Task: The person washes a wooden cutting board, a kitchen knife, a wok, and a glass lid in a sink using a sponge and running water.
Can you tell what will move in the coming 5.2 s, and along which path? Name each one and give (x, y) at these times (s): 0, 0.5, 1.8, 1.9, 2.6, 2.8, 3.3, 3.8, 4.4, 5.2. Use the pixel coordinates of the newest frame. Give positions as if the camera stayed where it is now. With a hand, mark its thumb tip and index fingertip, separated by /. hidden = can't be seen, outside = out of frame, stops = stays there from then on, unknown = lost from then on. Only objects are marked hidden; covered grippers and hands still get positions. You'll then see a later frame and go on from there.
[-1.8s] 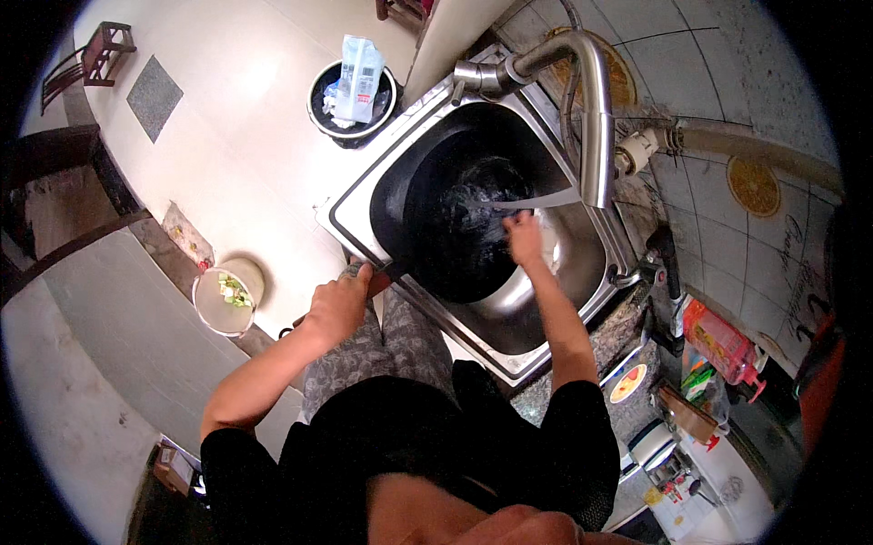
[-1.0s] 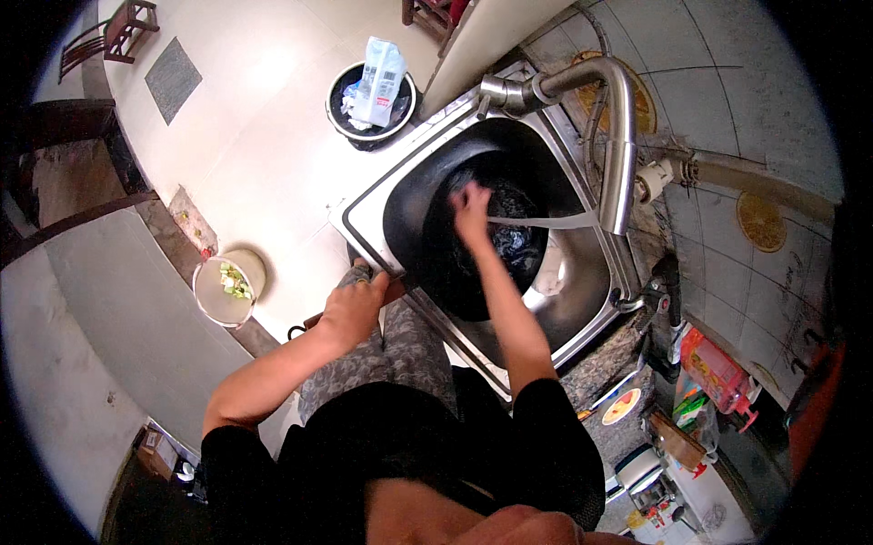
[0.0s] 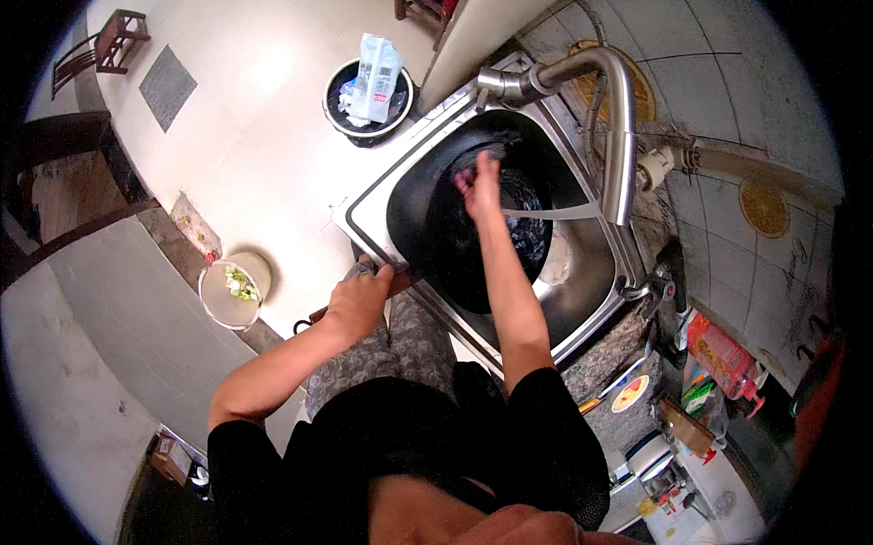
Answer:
steel wool scrubber: (467, 166) (483, 198) (485, 261) (448, 261) (518, 167) (475, 242) (487, 249) (543, 209) (524, 201) (510, 159)
right hand: (478, 156)/(475, 157) (480, 212)/(484, 207) (488, 264)/(492, 254) (447, 269)/(450, 259) (512, 180)/(523, 172) (472, 241)/(481, 235) (485, 254)/(497, 249) (533, 232)/(532, 222) (511, 205)/(528, 205) (496, 174)/(514, 174)

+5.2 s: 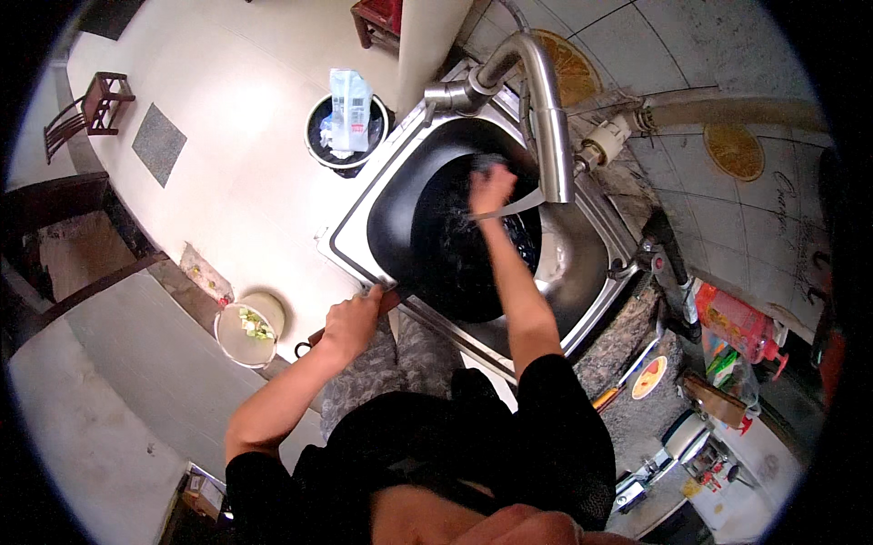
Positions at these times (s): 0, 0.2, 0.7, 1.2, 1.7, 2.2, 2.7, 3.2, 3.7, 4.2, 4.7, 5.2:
black wok with wooden handle: (473, 238) (475, 239) (476, 240) (478, 235) (475, 225) (473, 229) (506, 262) (542, 305) (551, 417) (567, 479) (549, 502) outside
steel wool scrubber: (487, 165) (491, 251) (477, 266) (524, 277) (538, 292) (731, 322) hidden hidden hidden hidden hidden hidden
steel faucet lever handle: (434, 101) (434, 101) (434, 101) (434, 101) (429, 97) (459, 107) (459, 107) (459, 107) (459, 107) hidden hidden hidden
left hand: (366, 314)/(370, 297) (368, 313)/(373, 294) (365, 314)/(371, 295) (387, 315)/(374, 278) (406, 115)/(397, 118) (367, 248)/(356, 220) (392, 270)/(376, 289) (523, 288)/(512, 288) (484, 390)/(475, 396) (452, 427)/(444, 430) (429, 437)/(421, 438) outside
right hand: (476, 182)/(494, 179) (484, 251)/(503, 240) (474, 268)/(485, 253) (531, 282)/(535, 271) (529, 302)/(537, 299) (728, 326)/(736, 325) (717, 298)/(727, 293) (529, 443)/(535, 436) (485, 464)/(488, 455) (474, 483)/(477, 477) (477, 477)/(477, 473) (504, 476)/(503, 470)

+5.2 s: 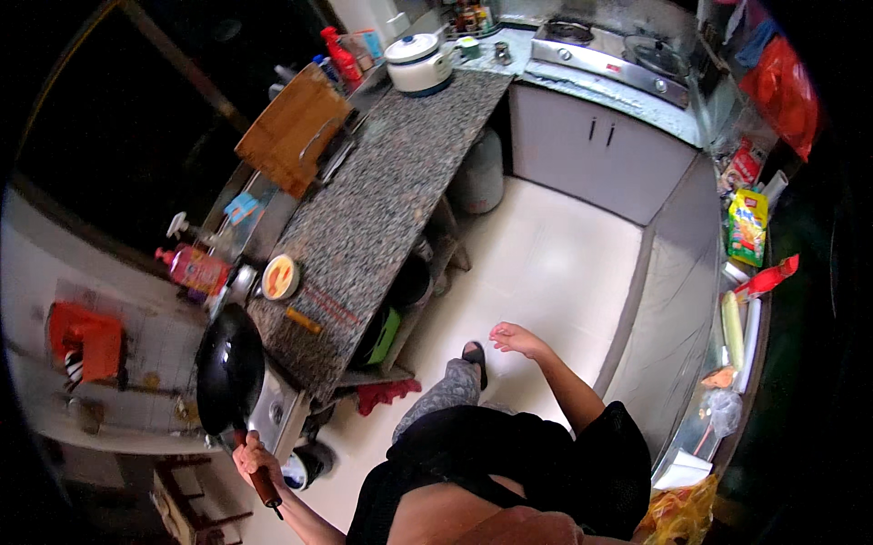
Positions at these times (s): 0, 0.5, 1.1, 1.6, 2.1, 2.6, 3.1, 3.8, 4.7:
black wok with wooden handle: (229, 369) (394, 63) (550, 7) (565, 4) (568, 5) (569, 7) (569, 7) hidden hidden
glass lid with black knob: (660, 59) (660, 59) (660, 59) (654, 57) (655, 60) (656, 48) outside (404, 189) (296, 466)
left hand: (237, 446)/(245, 449) (370, 145)/(383, 136) (528, 35)/(533, 36) (547, 27)/(552, 28) (552, 30)/(555, 33) (527, 49)/(536, 57) (519, 98)/(523, 98) (476, 229)/(447, 233) (335, 505)/(321, 502)
right hand: (493, 336)/(492, 337) (611, 268)/(609, 272) (644, 158)/(643, 162) (666, 67)/(672, 69) (658, 55)/(670, 58) (667, 41)/(672, 44) outside (391, 191)/(399, 198) (297, 427)/(312, 442)

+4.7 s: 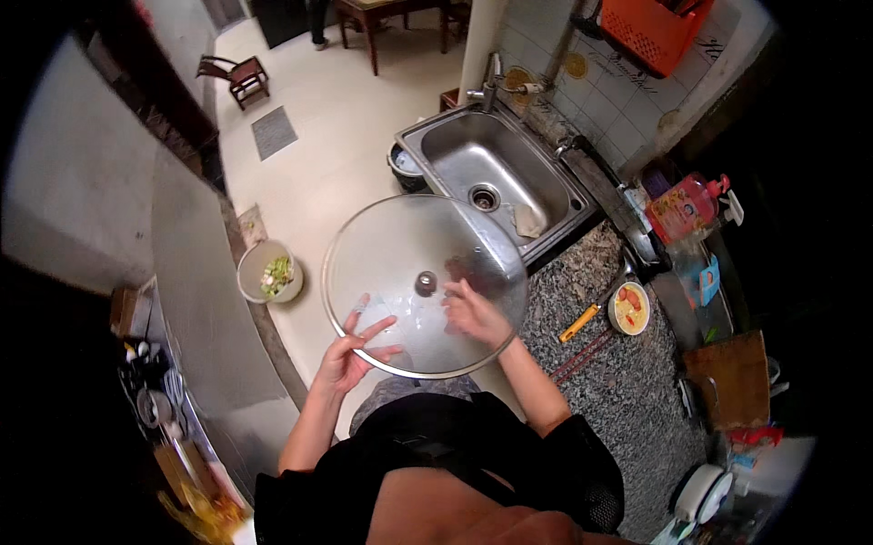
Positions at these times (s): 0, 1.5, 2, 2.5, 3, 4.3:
glass lid with black knob: (424, 286) (463, 70) (455, 82) (457, 88) (456, 84) (458, 96)
beige dishcloth sponge: (527, 219) (527, 219) (517, 231) (461, 152) (457, 170) (447, 150)
left hand: (360, 342)/(366, 298) (439, 178)/(445, 177) (440, 151)/(438, 155) (440, 144)/(441, 151) (441, 146)/(441, 147) (433, 151)/(440, 162)
right hand: (471, 281)/(446, 288) (453, 128)/(463, 108) (516, 241)/(524, 230) (453, 158)/(461, 152) (449, 172)/(454, 172) (437, 159)/(444, 150)

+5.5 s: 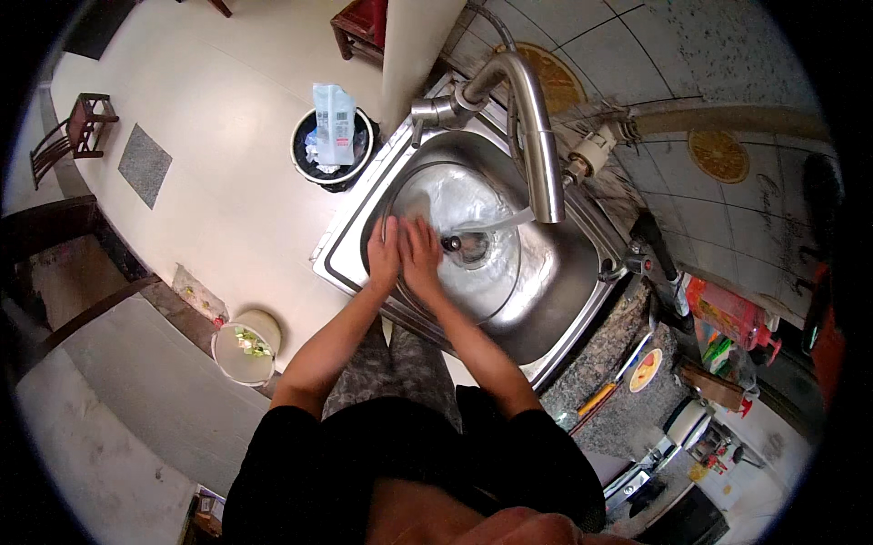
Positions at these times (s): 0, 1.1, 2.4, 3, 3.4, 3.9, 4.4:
glass lid with black knob: (454, 244) (461, 259) (465, 233) (465, 226) (467, 228) stops
beige dishcloth sponge: (416, 219) (526, 291) (462, 236) (481, 273) (410, 245) (535, 232) (410, 238)
left hand: (395, 223)/(392, 210) (401, 229)/(395, 213) (453, 189)/(460, 191) (424, 178)/(432, 199) (428, 177)/(433, 205) (425, 178)/(430, 208) (418, 182)/(416, 212)
right hand: (399, 243)/(407, 220) (524, 290)/(537, 289) (439, 226)/(480, 211) (483, 262)/(489, 267) (405, 255)/(411, 241) (530, 230)/(536, 229) (397, 252)/(402, 239)

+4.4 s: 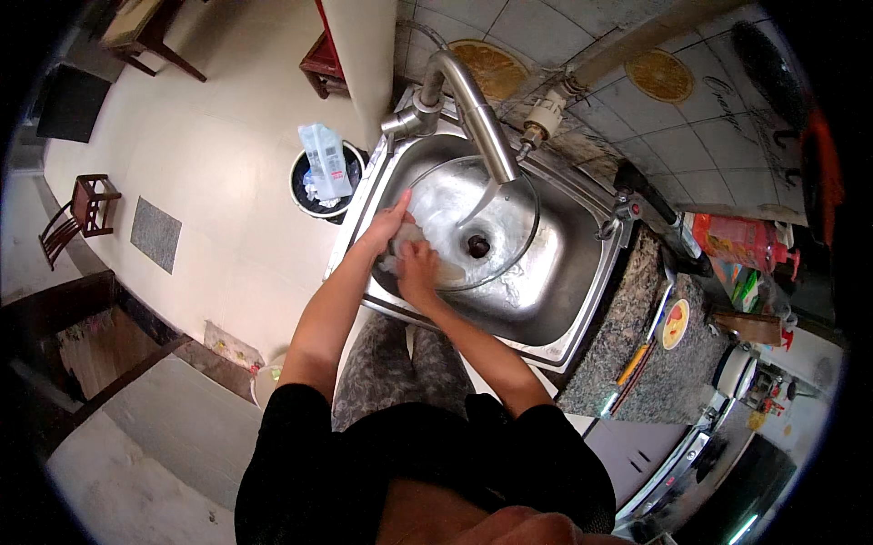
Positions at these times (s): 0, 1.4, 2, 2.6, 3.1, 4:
beige dishcloth sponge: (408, 243) (410, 244) (495, 199) (501, 273) (409, 245) (453, 264)
left hand: (407, 193)/(414, 221) (388, 197)/(406, 222) (395, 203)/(407, 222) (402, 203)/(405, 216) (396, 201)/(406, 205) (449, 233)/(468, 240)
right hand: (404, 262)/(406, 249) (428, 276)/(410, 263) (491, 228)/(487, 210) (522, 242)/(523, 247) (424, 225)/(415, 224) (452, 254)/(449, 256)

